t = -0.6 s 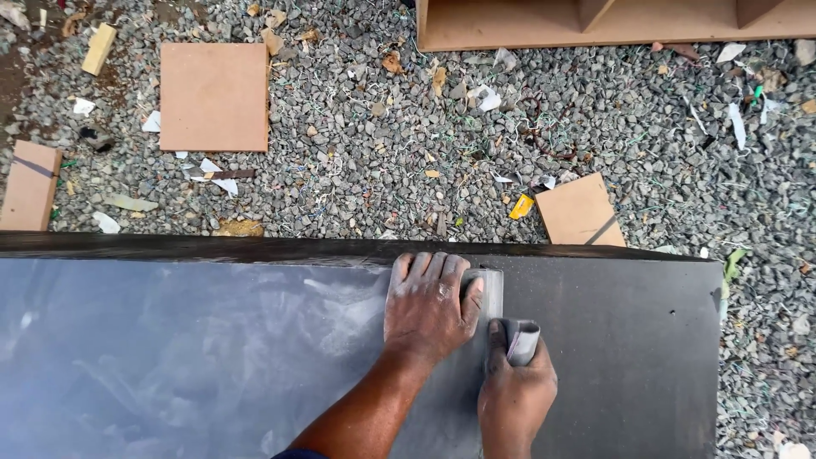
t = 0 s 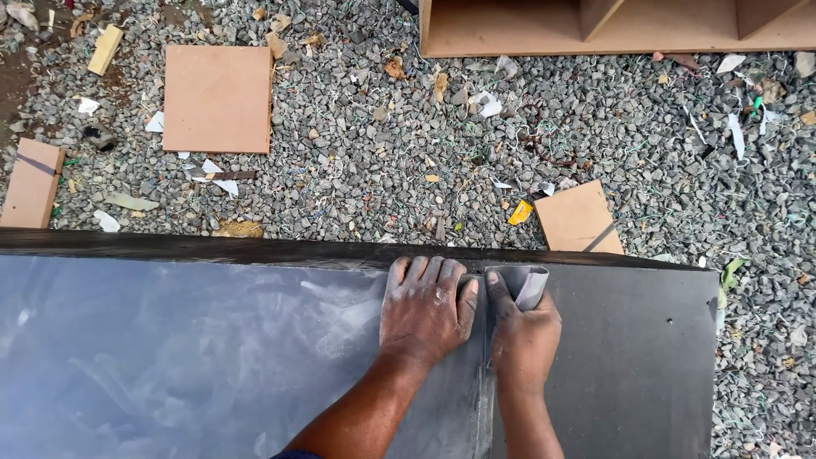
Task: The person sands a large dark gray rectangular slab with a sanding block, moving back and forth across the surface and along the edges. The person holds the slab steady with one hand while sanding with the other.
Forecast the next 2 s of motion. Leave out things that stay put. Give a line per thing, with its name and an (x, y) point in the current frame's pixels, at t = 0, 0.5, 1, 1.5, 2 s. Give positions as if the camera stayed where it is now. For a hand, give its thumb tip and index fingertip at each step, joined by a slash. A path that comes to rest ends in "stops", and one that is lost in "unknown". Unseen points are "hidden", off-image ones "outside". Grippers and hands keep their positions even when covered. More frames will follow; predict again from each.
folded dark gray sandpaper: (522, 286) (539, 279) (479, 289) (483, 268) (481, 283)
left hand: (472, 280)/(457, 280) (490, 295)/(457, 276) (495, 313)/(439, 233) (497, 309)/(434, 230) (499, 306)/(429, 229)
right hand: (493, 275)/(500, 280) (527, 275)/(544, 287) (489, 288)/(480, 281) (476, 261)/(469, 271) (489, 275)/(489, 295)

